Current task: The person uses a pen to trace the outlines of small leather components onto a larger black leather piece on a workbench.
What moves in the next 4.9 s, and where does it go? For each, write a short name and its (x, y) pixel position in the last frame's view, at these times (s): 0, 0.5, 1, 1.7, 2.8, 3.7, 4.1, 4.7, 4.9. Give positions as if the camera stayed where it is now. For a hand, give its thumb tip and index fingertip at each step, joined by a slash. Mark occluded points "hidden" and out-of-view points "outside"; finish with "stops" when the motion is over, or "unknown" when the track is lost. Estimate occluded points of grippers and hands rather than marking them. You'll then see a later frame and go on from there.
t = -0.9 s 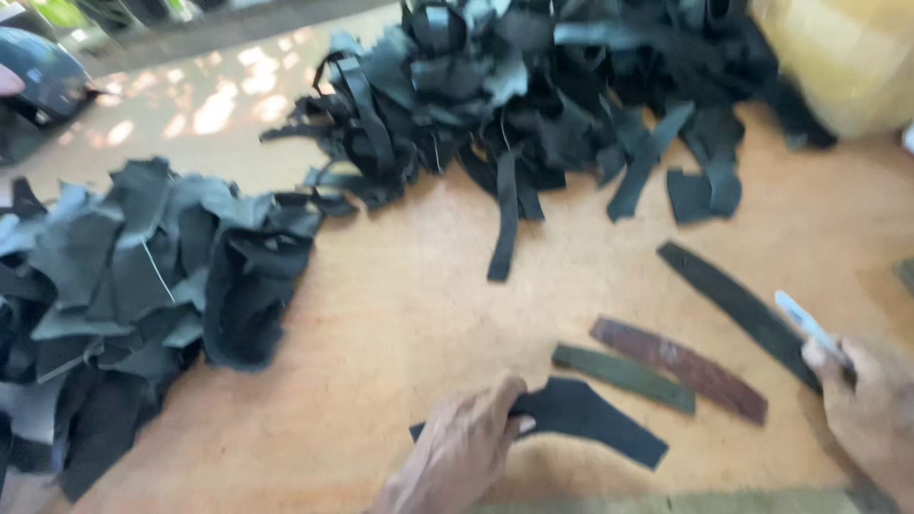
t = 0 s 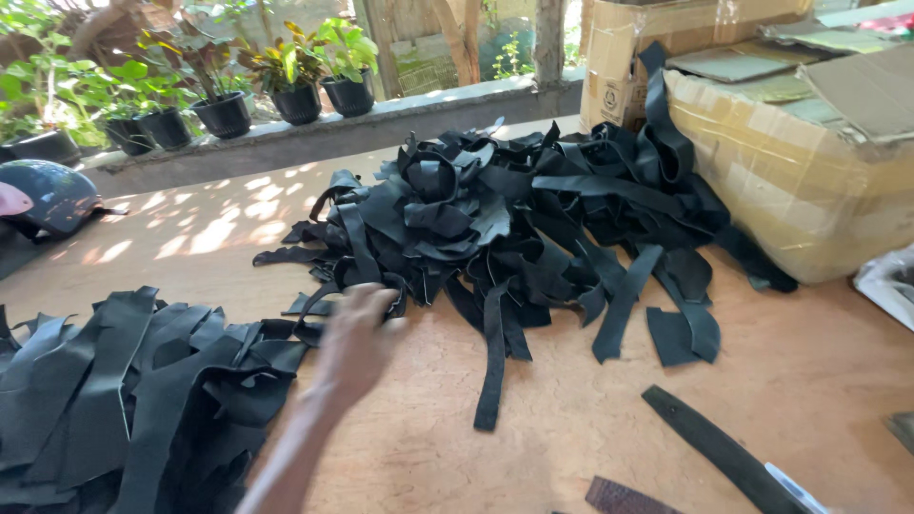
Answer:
pen with pale blue cap: (803, 495) hidden hidden (808, 495) outside (773, 508) (823, 456) outside outside
L-shaped black leather scrap: hidden hidden (462, 243) (451, 393) (423, 429) stops
long dark strap template: (721, 450) (721, 450) (721, 450) (721, 450) (721, 450) (721, 450) (754, 452) outside outside
left hand: (396, 322)/(383, 290) (469, 229)/(458, 192) (458, 271)/(446, 263) (403, 429)/(411, 404) outside outside outside outside outside

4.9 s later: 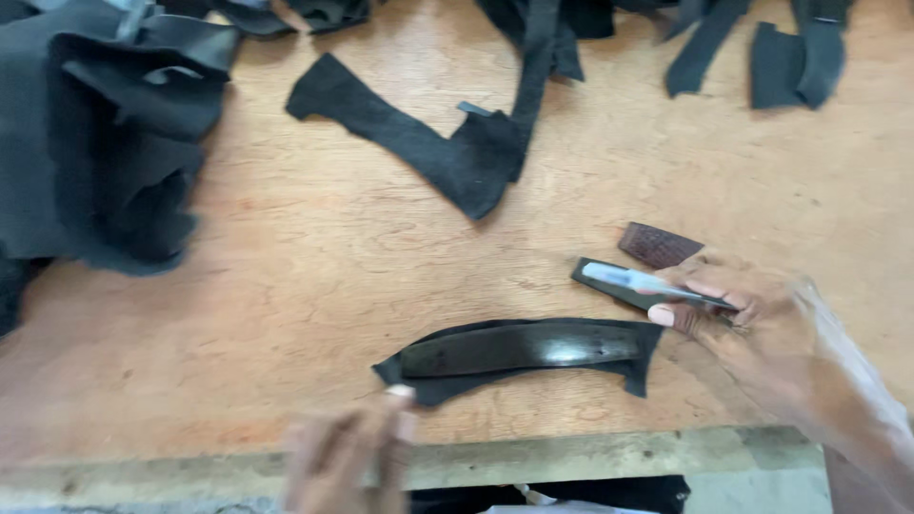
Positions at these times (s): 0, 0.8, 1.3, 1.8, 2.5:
pen with pale blue cap: (654, 287) (673, 336) (682, 337) (668, 330) (823, 299)
long dark strap template: (521, 347) (529, 366) (534, 369) (524, 359) (527, 355)
left hand: (417, 424)/(408, 400) (403, 391)/(399, 363) (371, 405)/(365, 387) (572, 441)/(549, 381) (539, 429)/(511, 361)
right hand: (653, 321)/(654, 292) (658, 373)/(661, 338) (656, 364)/(658, 334) (645, 357)/(653, 322) (792, 309)/(742, 317)

